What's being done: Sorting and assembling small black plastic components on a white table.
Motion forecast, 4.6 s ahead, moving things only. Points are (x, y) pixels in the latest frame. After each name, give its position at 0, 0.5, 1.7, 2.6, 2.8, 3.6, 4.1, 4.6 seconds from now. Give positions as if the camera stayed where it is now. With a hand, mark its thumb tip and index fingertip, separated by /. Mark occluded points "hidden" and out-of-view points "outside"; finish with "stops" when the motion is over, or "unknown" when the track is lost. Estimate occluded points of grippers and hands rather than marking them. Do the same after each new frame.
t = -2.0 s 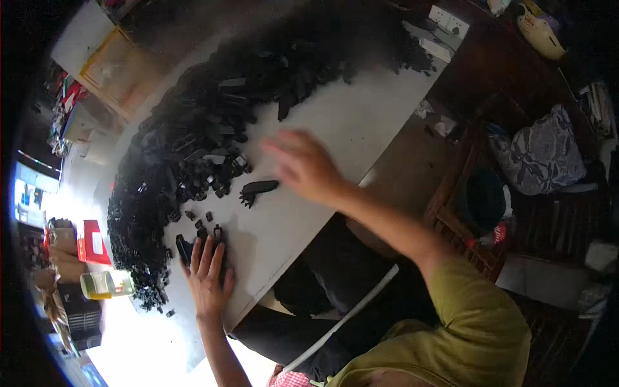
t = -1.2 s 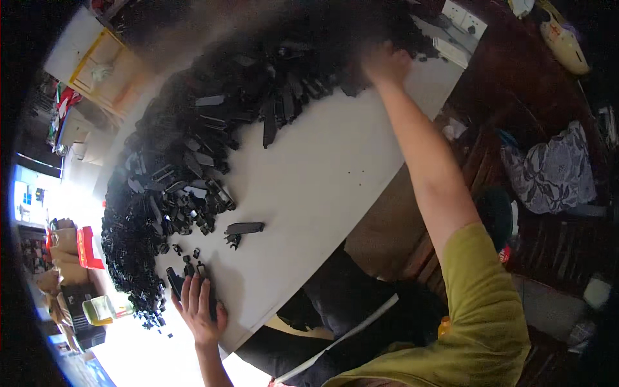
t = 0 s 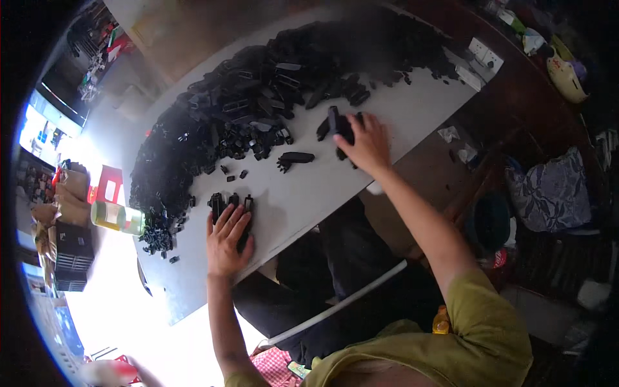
black oblong plastic housing: (249, 208) (249, 208) (238, 232) (248, 247) (246, 250) (245, 246) (243, 249) (245, 252)
handful of black plastic parts: (340, 131) (257, 163) (217, 211) stops
left hand: (247, 238)/(247, 213) (254, 261)/(253, 238) (239, 249)/(232, 240) (250, 255)/(239, 243) (252, 254)/(236, 241) (252, 253)/(241, 240) (252, 254)/(234, 236) (257, 253)/(237, 237)
right hand: (338, 137)/(350, 114) (249, 179)/(255, 151) (242, 198)/(237, 189) (266, 233)/(258, 229) (259, 238)/(254, 234) (269, 213)/(258, 214) (253, 233)/(250, 231) (253, 241)/(252, 239)

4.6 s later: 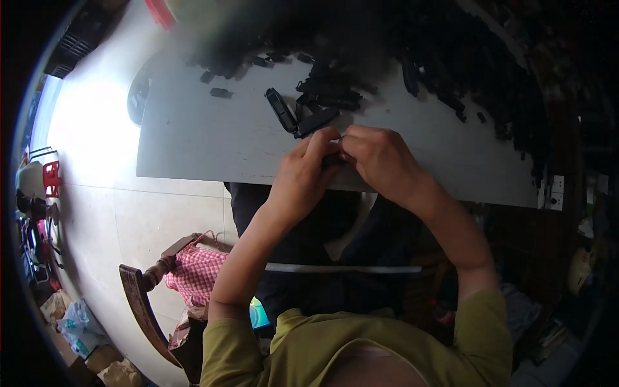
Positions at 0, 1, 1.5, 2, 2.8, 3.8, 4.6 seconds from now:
black oblong plastic housing: (334, 159) (348, 158) stops
black oblong plastic housing: (317, 121) (324, 125) (340, 126) (333, 137) (343, 141) stops
black oblong plastic housing: (336, 103) (336, 103) (336, 103) hidden hidden (348, 105) (348, 119)
black oblong plastic housing: (280, 110) (280, 110) (280, 110) (280, 110) (280, 110) (280, 110) (268, 99)
left hand: (335, 167)/(335, 135) (329, 137)/(330, 121) (327, 135)/(338, 117) (334, 147)/(344, 109) (310, 86)/(324, 69) (328, 110)/(331, 105) (274, 111)/(260, 84)
right hand: (345, 152)/(347, 151) (390, 130)/(391, 121) (365, 126)/(365, 117) (355, 141)/(352, 135) (364, 108)/(366, 105) (358, 101)/(361, 102) (363, 104)/(370, 104)

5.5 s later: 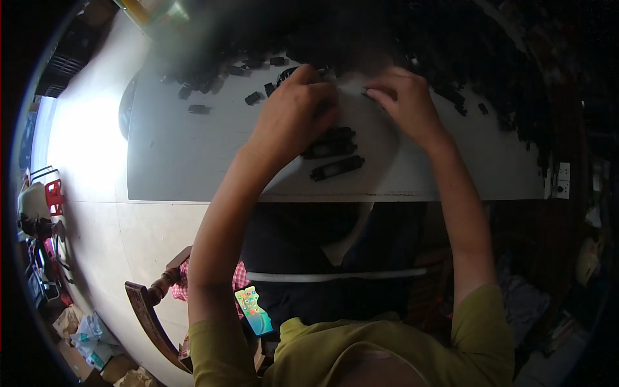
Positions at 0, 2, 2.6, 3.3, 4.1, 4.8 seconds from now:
black oblong plastic housing: (324, 108) (331, 124) stops
black oblong plastic housing: hidden (324, 88) (324, 97) (318, 100) (333, 113) (333, 113)
left hand: (321, 111)/(330, 100) (313, 96)/(314, 79) (310, 107)/(315, 90) (311, 109)/(316, 93) (312, 45)/(318, 31) (313, 92)/(317, 74)
right hand: (369, 92)/(369, 85) (391, 72)/(391, 70) (378, 87)/(373, 82) (337, 99)/(341, 92) (375, 77)/(373, 74) (383, 65)/(391, 61)

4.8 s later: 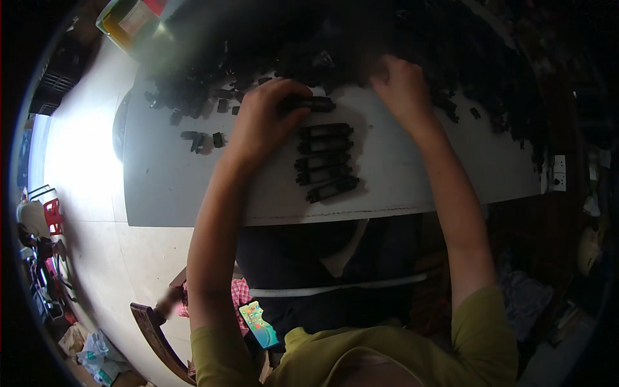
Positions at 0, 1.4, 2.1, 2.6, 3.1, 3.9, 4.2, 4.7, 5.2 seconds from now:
black oblong plastic housing: (311, 104) (311, 108) (309, 118) (315, 124) stops
black oblong plastic housing: hidden hidden hidden hidden hidden (315, 94) (313, 97) (314, 99) (333, 108)
left hand: (303, 111)/(305, 93) (306, 115)/(311, 98) (304, 121)/(308, 108) (289, 64)/(279, 53) (250, 37)/(246, 35) (308, 104)/(309, 86) (307, 103)/(310, 85) (306, 105)/(312, 85) (284, 85)/(294, 66)
right hand: (373, 76)/(380, 72) (324, 97)/(327, 92) (324, 110)/(331, 108) (335, 77)/(328, 74) (352, 62)/(355, 60) (340, 89)/(345, 83) (329, 97)/(329, 88) (328, 88)/(328, 89) (330, 62)/(324, 58)

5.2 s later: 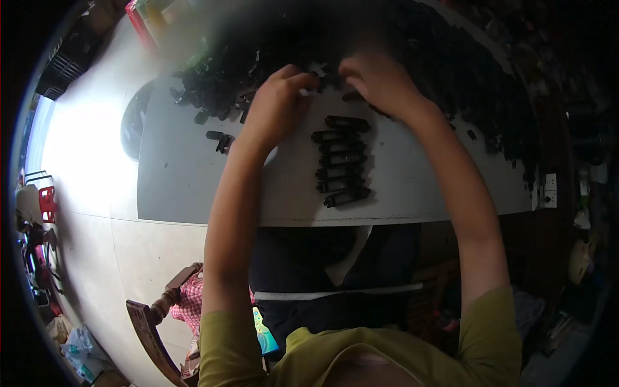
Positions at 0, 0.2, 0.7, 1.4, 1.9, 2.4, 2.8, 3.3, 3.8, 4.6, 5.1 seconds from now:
black oblong plastic housing: (347, 196) (347, 196) (347, 196) (347, 196) (347, 196) (347, 196) (347, 196) hidden hidden (303, 173) hidden
black oblong plastic housing: (340, 184) (340, 184) (340, 184) (340, 184) (340, 184) (340, 184) (340, 184) hidden hidden (313, 170) hidden
black oblong plastic housing: (339, 172) (339, 172) (339, 172) (339, 172) (339, 172) (339, 172) (339, 172) hidden hidden (323, 167) hidden
black oblong plastic housing: hidden hidden hidden (314, 83) (333, 104) (337, 107) (340, 107) (344, 112) (382, 164) (397, 150) (393, 157)
left hand: (305, 100)/(315, 83) (298, 96)/(314, 77) (308, 78)/(318, 63) (322, 80)/(320, 69) (327, 110)/(332, 95) (326, 110)/(332, 96) (328, 112)/(335, 98) (375, 191)/(359, 141) (356, 208)/(366, 156) (380, 205)/(387, 161) (371, 176)/(385, 142)
right hand: (348, 82)/(342, 78) (347, 68)/(337, 60) (349, 63)/(348, 50) (358, 103)/(360, 98) (351, 106)/(352, 100) (347, 100)/(350, 97) (345, 106)/(347, 101) (346, 109)/(352, 104) (378, 191)/(381, 151) (404, 157)/(407, 163) (388, 120)/(394, 121)

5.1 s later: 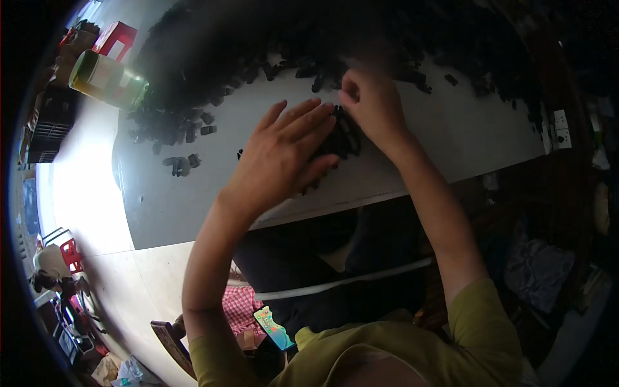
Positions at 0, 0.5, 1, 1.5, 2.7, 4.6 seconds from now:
left hand: (326, 158)/(333, 116) (331, 150)/(344, 115) (331, 152)/(343, 119) (331, 156)/(345, 123) (355, 155)/(359, 135) (337, 144)/(352, 126)
right hand: (341, 89)/(348, 88) (354, 137)/(358, 130) (352, 131)/(362, 133) (361, 142)/(363, 133) (409, 85)/(419, 68) (363, 138)/(371, 137)

